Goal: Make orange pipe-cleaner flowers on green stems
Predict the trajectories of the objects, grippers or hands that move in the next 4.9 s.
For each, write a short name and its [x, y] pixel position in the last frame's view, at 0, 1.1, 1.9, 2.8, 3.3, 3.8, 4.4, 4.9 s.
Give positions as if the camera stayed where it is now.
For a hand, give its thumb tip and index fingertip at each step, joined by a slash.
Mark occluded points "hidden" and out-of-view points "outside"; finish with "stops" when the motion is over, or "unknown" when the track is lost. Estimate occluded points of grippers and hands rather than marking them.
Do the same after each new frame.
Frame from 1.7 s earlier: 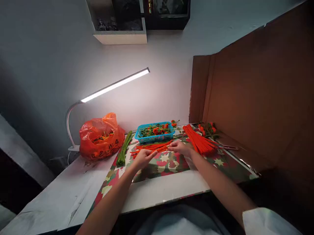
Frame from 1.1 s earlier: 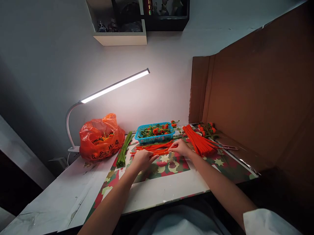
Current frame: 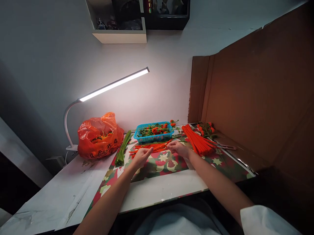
orange pipe cleaner: [159, 147] [159, 148] [160, 146] [157, 151] [157, 152] [156, 154] [159, 150] [161, 153]
left hand: [154, 148]/[145, 156] [156, 149]/[148, 159] [156, 148]/[149, 157] [155, 147]/[155, 158] [154, 146]/[155, 157] [156, 146]/[154, 158] [158, 148]/[153, 159] [160, 152]/[154, 159]
right hand: [167, 147]/[167, 150] [166, 146]/[165, 146] [166, 142]/[168, 143] [161, 148]/[162, 149] [162, 149]/[163, 150] [156, 154]/[158, 155] [166, 144]/[162, 144] [163, 153]/[165, 158]

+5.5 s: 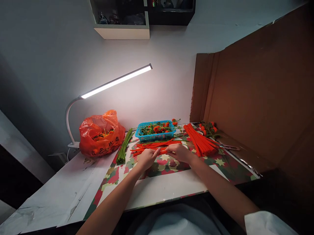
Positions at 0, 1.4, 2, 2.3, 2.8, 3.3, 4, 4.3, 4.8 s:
orange pipe cleaner: [162, 151] [163, 152] [161, 151] [161, 151] [163, 157] [163, 158] [161, 157] [157, 147] [156, 149]
thin wooden stick: hidden hidden hidden hidden [169, 158] [171, 160] [168, 159] [163, 152] [162, 156]
left hand: [162, 149]/[153, 159] [160, 149]/[154, 157] [160, 147]/[154, 160] [160, 147]/[154, 160] [159, 153]/[152, 160] [160, 155]/[153, 160] [158, 153]/[153, 158] [142, 138]/[144, 133] [149, 141]/[150, 140]
right hand: [166, 153]/[165, 156] [164, 150]/[166, 156] [164, 152]/[165, 152] [164, 152]/[166, 154] [168, 155]/[167, 156] [166, 157]/[171, 162] [165, 158]/[169, 162] [166, 153]/[167, 158] [164, 156]/[161, 161]

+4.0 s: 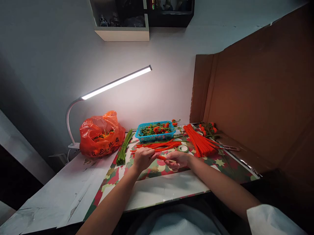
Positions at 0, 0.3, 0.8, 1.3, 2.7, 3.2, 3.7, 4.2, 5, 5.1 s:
orange pipe cleaner: [161, 157] [157, 147] [156, 150] [156, 151] [158, 153] [159, 152] [157, 150] [156, 147] [157, 150] [157, 150]
thin wooden stick: [168, 160] [163, 152] [162, 157] [161, 158] hidden [158, 149] [155, 147] [155, 147] hidden hidden
left hand: [158, 154]/[153, 159] [142, 139]/[144, 133] [149, 142]/[150, 141] [151, 142]/[152, 141] [158, 147]/[158, 151] [161, 148]/[162, 152] [154, 144]/[155, 145] [151, 143]/[151, 142] [151, 147]/[152, 148] [151, 148]/[151, 150]
right hand: [165, 158]/[169, 163] [166, 153]/[167, 158] [164, 157]/[161, 162] [160, 157]/[160, 162] [159, 155]/[160, 159] [161, 153]/[161, 157] [159, 154]/[161, 158] [163, 150]/[163, 155] [164, 155]/[166, 156] [165, 155]/[167, 156]

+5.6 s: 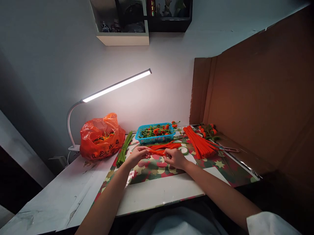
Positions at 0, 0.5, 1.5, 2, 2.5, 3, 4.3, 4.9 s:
orange pipe cleaner: [157, 152] [157, 153] [156, 152] [156, 153] [156, 156] [157, 159] [157, 154] [155, 149]
left hand: [150, 151]/[151, 151] [150, 151]/[151, 152] [150, 152]/[149, 153] [150, 152]/[149, 153] [149, 156]/[148, 157] [151, 165]/[152, 161] [150, 156]/[151, 154] [149, 147]/[149, 147]

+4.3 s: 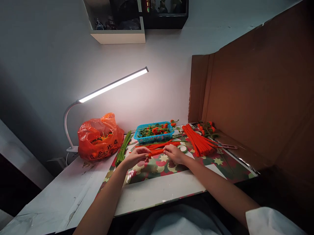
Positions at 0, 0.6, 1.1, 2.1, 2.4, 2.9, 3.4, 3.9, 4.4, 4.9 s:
thin wooden stick: hidden [158, 149] [159, 151] hidden hidden [163, 151] [164, 152] [163, 152] stops
left hand: [149, 155]/[150, 153] [148, 146]/[148, 147] [149, 147]/[148, 149] [160, 157]/[162, 153] [161, 157]/[161, 156] [141, 146]/[163, 152] [141, 152]/[162, 154] [140, 153]/[163, 154] [141, 154]/[161, 153] [143, 152]/[158, 154]
right hand: [164, 152]/[164, 155] [162, 151]/[165, 156] [162, 153]/[165, 157] [160, 153]/[163, 159] [160, 154]/[164, 161] [164, 150]/[171, 155] stops

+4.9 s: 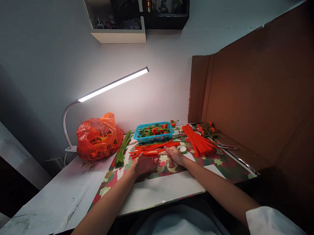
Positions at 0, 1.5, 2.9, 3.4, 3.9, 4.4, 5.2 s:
orange pipe cleaner: [151, 153] [150, 154] [149, 154] [146, 149] [144, 144] [136, 140] [131, 141]
left hand: [143, 152]/[158, 154] [143, 153]/[155, 153] [144, 151]/[161, 153] [139, 155]/[160, 151] [153, 148]/[153, 148] [138, 149]/[138, 147] [134, 141]/[136, 141]
right hand: [164, 146]/[171, 155] [164, 147]/[171, 155] [164, 147]/[171, 155] [166, 145]/[173, 152] [163, 146]/[170, 154] [164, 154]/[168, 155] [151, 140]/[148, 141]

